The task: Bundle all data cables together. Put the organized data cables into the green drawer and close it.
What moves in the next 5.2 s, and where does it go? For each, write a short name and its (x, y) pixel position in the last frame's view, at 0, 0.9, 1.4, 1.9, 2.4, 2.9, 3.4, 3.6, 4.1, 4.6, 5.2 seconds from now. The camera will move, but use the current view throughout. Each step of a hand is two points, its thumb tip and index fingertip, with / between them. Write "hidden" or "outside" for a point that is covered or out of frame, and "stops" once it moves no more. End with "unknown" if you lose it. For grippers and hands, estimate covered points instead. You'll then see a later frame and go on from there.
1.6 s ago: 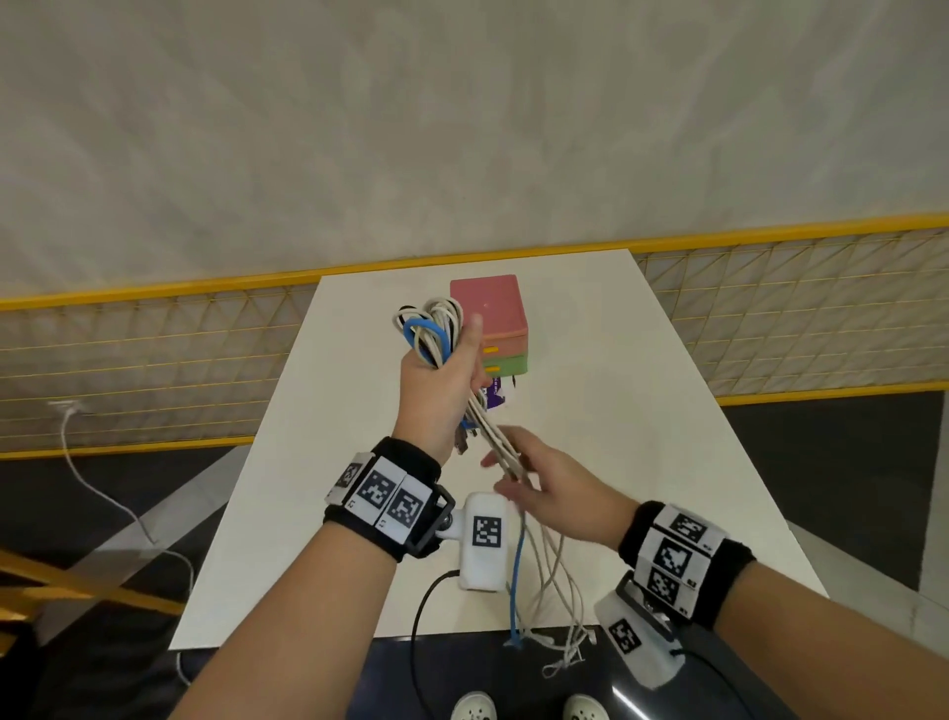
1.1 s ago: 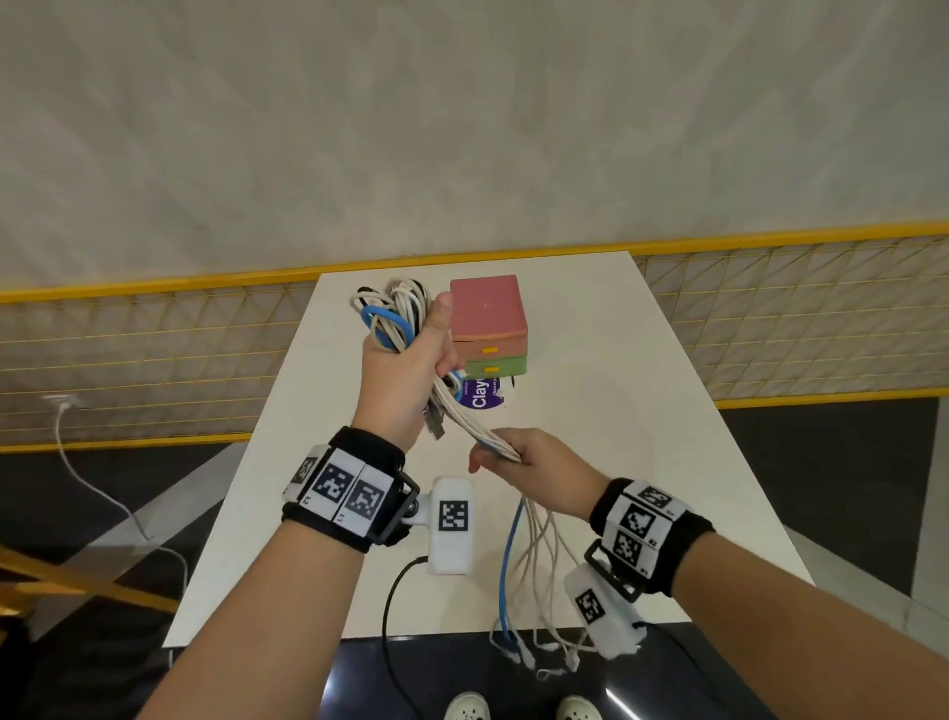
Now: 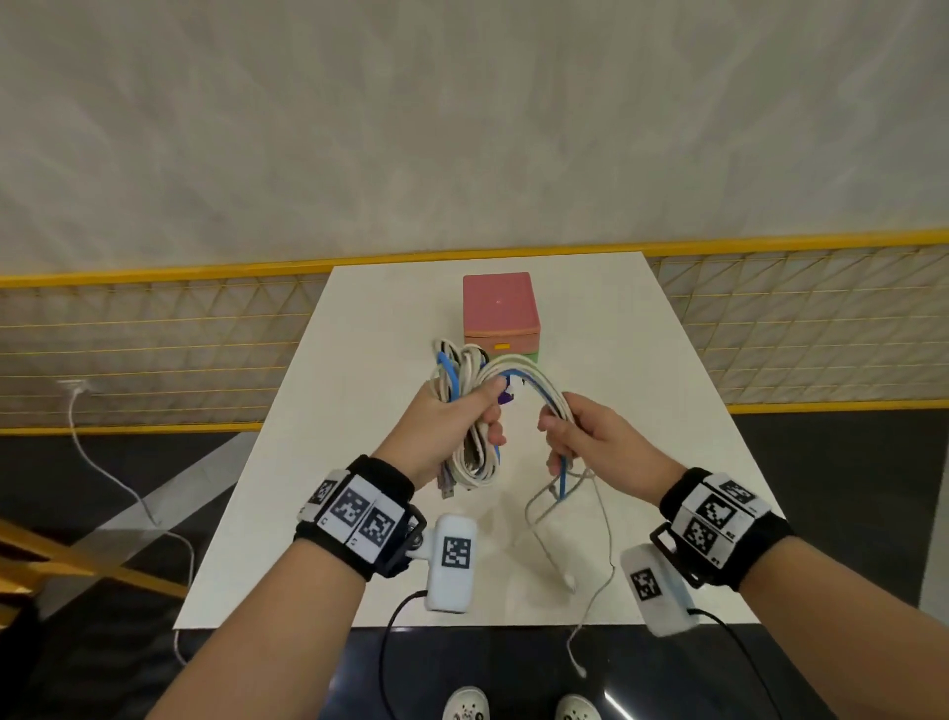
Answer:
bundle of white, blue and black data cables: (470, 408) (433, 362) (454, 359) (494, 443) (486, 425) (495, 416) (500, 404) (494, 401) (452, 378) (472, 403) (478, 402)
left hand: (503, 380)/(500, 401) (460, 320)/(461, 347) (502, 330)/(475, 353) (542, 436)/(512, 439) (514, 431)/(509, 417) (521, 401)/(514, 412) (534, 370)/(518, 368) (523, 379)/(512, 370) (480, 362)/(469, 358) (502, 383)/(489, 376) (506, 382)/(502, 385)
right hand: (547, 417)/(546, 428) (525, 455)/(519, 415) (501, 464)/(494, 477) (522, 424)/(509, 324) (535, 406)/(539, 410) (527, 385)/(518, 408) (518, 381)/(490, 370) (516, 392)/(486, 367) (531, 452)/(523, 452) (537, 434)/(506, 389) (536, 419)/(499, 392)

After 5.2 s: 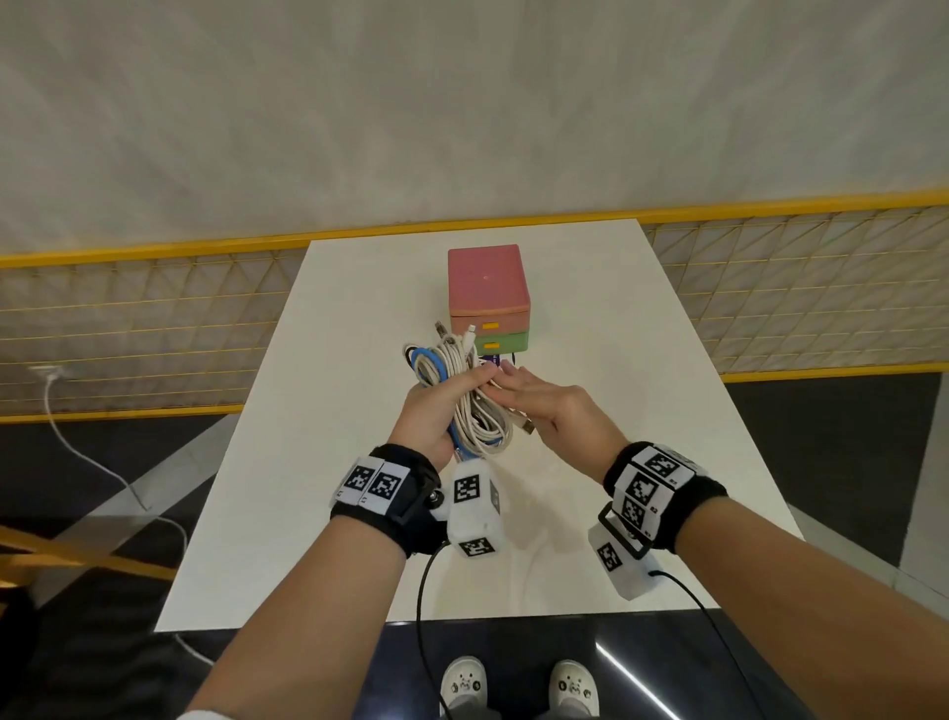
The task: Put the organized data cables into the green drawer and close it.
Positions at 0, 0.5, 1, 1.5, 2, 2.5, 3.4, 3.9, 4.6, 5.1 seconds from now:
bundle of white, blue and black data cables: (464, 392) (441, 352) (473, 317) (463, 318) (471, 346) (482, 345) (500, 344) (495, 343) (492, 352) (493, 353)
green plastic drawer: (501, 343) (501, 343) (503, 336) (493, 353) (497, 363) (490, 341) stops
left hand: (494, 370)/(490, 372) (461, 354)/(450, 344) (470, 330)/(465, 310) (467, 333)/(465, 308) (480, 360)/(473, 335) (501, 364)/(497, 368) (497, 354)/(478, 351) (498, 358)/(474, 341) (509, 371)/(483, 337) (502, 384)/(496, 358)
right hand: (526, 408)/(487, 380) (577, 389)/(561, 363) (501, 345)/(520, 334) (506, 390)/(523, 379) (531, 364)/(528, 342) (515, 399)/(517, 334) (509, 382)/(510, 336) (506, 384)/(509, 334) (517, 383)/(500, 343) (515, 392)/(503, 369)

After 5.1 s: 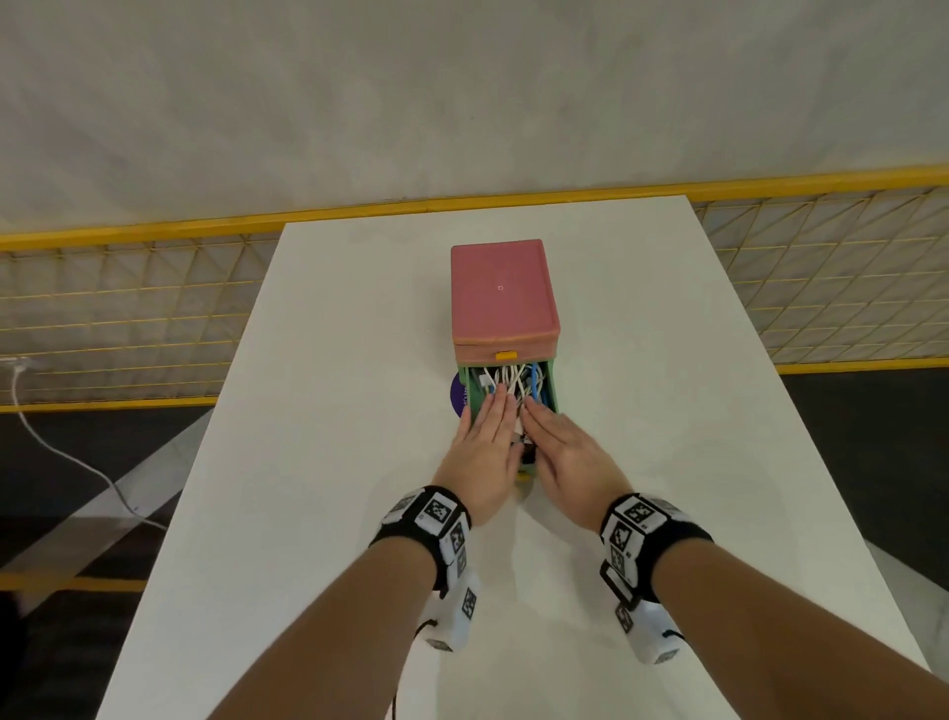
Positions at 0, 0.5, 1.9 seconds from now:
green plastic drawer: (509, 413) (509, 413) (506, 393)
left hand: (522, 442)/(513, 398) (489, 478)/(487, 443) (469, 441)/(477, 435)
right hand: (539, 451)/(522, 413) (520, 474)/(527, 441) (536, 438)/(516, 406)

